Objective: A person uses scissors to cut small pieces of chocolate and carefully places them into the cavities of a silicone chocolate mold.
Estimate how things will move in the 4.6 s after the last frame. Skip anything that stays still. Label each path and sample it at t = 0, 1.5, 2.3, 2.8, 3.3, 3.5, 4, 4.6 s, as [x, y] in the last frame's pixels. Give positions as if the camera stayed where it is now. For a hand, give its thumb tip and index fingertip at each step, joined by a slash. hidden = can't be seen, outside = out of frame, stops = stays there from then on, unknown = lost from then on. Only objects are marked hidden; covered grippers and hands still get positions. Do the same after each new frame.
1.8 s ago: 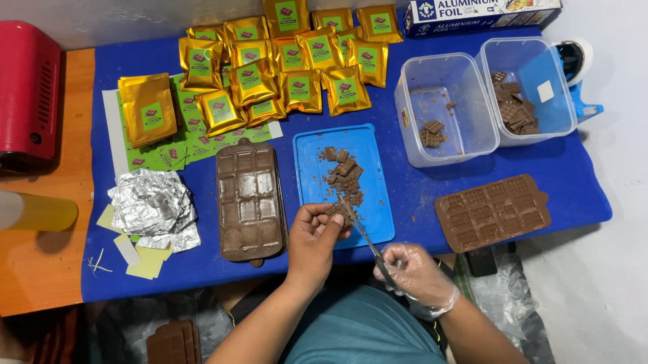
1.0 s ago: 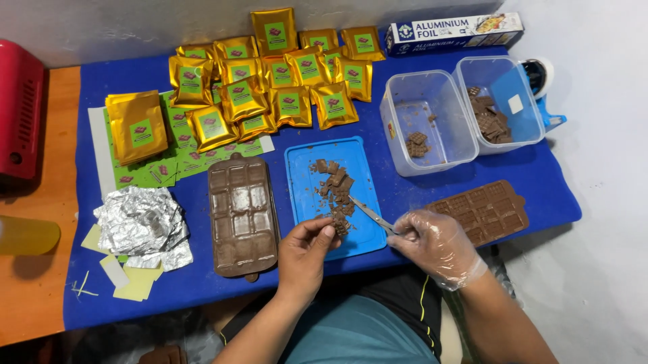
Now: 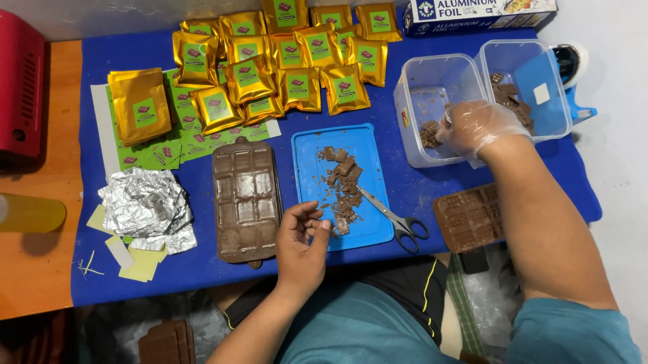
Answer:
black-handled scissors: [392, 217] [416, 210] [391, 220] [372, 227] [384, 204] [378, 214] [380, 215] [366, 231]
small grid-patterned chocolate bar: [346, 166] [343, 161] [350, 184] [344, 189] [336, 194] stops
left hand: [326, 223]/[316, 205] [340, 160]/[335, 154] [345, 190]/[343, 196] [344, 194]/[344, 201] [328, 191]/[329, 196] [328, 192]/[327, 197] [332, 195]/[330, 199] [344, 200]/[338, 208]
right hand: [442, 129]/[453, 131] [417, 239]/[426, 229] [389, 243]/[392, 250] [377, 260]/[387, 251] [413, 226]/[403, 239] [404, 225]/[393, 248] [398, 226]/[388, 248] [379, 265]/[373, 267]

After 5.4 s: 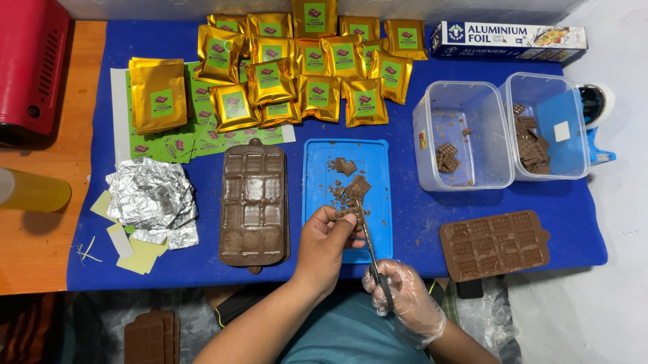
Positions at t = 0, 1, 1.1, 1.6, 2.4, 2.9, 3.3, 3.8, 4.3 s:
left hand: [352, 216]/[347, 224] [346, 214]/[344, 218] [344, 214]/[343, 217] [344, 215]/[344, 202] [348, 218]/[342, 214] [350, 219]/[343, 217] [350, 219]/[342, 217] [355, 226]/[349, 224] [349, 224]/[346, 224]

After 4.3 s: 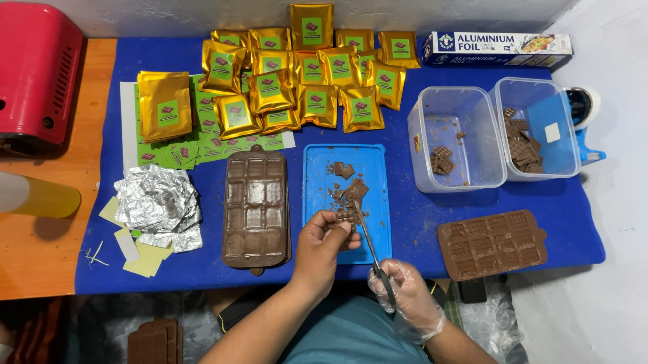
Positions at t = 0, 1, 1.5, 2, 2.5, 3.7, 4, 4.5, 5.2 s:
black-handled scissors: [374, 256] [372, 258] [372, 257] [370, 257] [370, 255] [368, 257] [368, 258] [369, 258] [390, 227]
left hand: [347, 224]/[344, 224] [349, 223]/[343, 234] [353, 222]/[351, 233] [350, 221]/[349, 232] [345, 219]/[343, 226] [348, 221]/[342, 222] [348, 220]/[343, 222] [353, 225]/[348, 230] [333, 225]/[332, 227]
right hand: [372, 282]/[383, 286] [379, 294]/[374, 287] [375, 288]/[377, 285] [369, 283]/[379, 291] [368, 282]/[379, 289] [368, 288]/[378, 290] [367, 285]/[379, 292] [369, 281]/[382, 290] [402, 252]/[416, 242]

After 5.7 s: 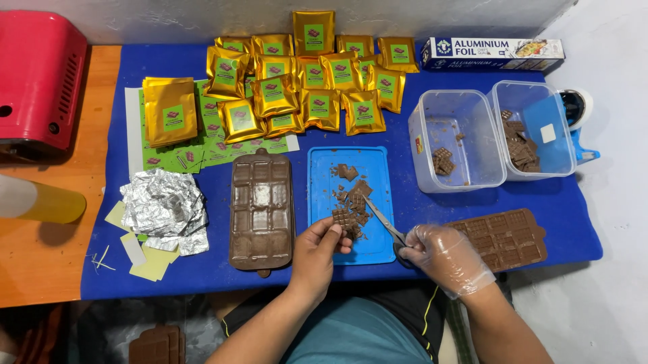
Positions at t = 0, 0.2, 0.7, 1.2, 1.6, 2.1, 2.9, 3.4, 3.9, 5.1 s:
black-handled scissors: [392, 231] [397, 223] [397, 223] [397, 223] [397, 223] [397, 223] [394, 226] [400, 237] [395, 243] [389, 249]
small grid-patterned chocolate bar: [345, 221] [355, 222] [440, 166] [442, 162] stops
rough-edged chocolate bar: [360, 191] [360, 191] [360, 191] [360, 191] [360, 190] [362, 196] [352, 214] [341, 217] [342, 222] [349, 218]
left hand: [338, 225]/[345, 231] [352, 233]/[356, 234] [353, 233]/[348, 217] [328, 229]/[322, 213] [341, 240]/[336, 219] [344, 236]/[342, 218] [345, 217]/[340, 206] [340, 216]/[334, 198] [338, 222]/[331, 204] [345, 223]/[334, 207]
right hand: [403, 254]/[414, 253] [386, 237]/[383, 220] [442, 170]/[448, 164] [444, 158]/[417, 144] [380, 191]/[366, 184] [368, 191]/[375, 194] [392, 228]/[397, 221] [402, 263]/[422, 250] [407, 265]/[415, 258] [392, 275]/[383, 272]

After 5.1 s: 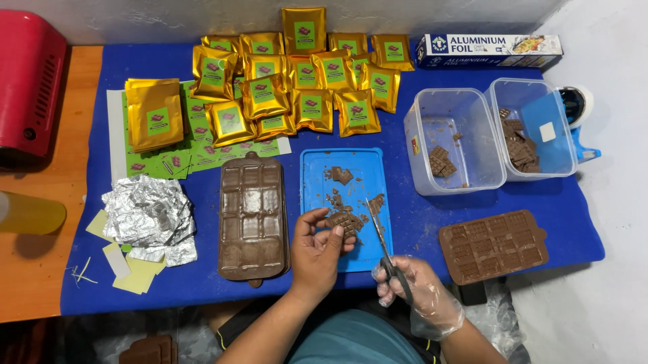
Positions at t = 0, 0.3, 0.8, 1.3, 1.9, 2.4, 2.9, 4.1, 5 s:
left hand: [340, 229]/[328, 212] [341, 229]/[329, 212] [347, 227]/[337, 210] [354, 227]/[342, 211] [355, 225]/[343, 209] [353, 225]/[341, 211] [356, 229]/[344, 213] [350, 215]/[347, 185] [357, 217]/[348, 201]
right hand: [390, 283]/[381, 279] [388, 285]/[381, 286] [385, 288]/[377, 291] [386, 283]/[379, 289] [382, 285]/[381, 289] [373, 286]/[385, 290] [379, 283]/[381, 286] stops

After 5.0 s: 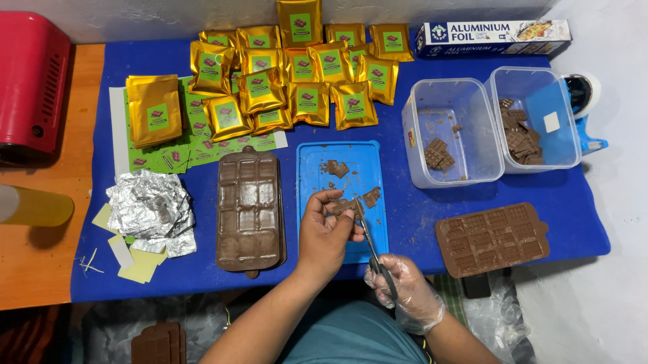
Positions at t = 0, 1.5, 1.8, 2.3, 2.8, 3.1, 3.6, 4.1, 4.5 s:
left hand: [350, 211]/[342, 195] [350, 215]/[346, 202] [340, 208]/[338, 180] [344, 206]/[335, 187] [350, 209]/[338, 189] [348, 210]/[338, 190] [348, 212]/[337, 191] [355, 219]/[343, 198] [349, 216]/[348, 198]

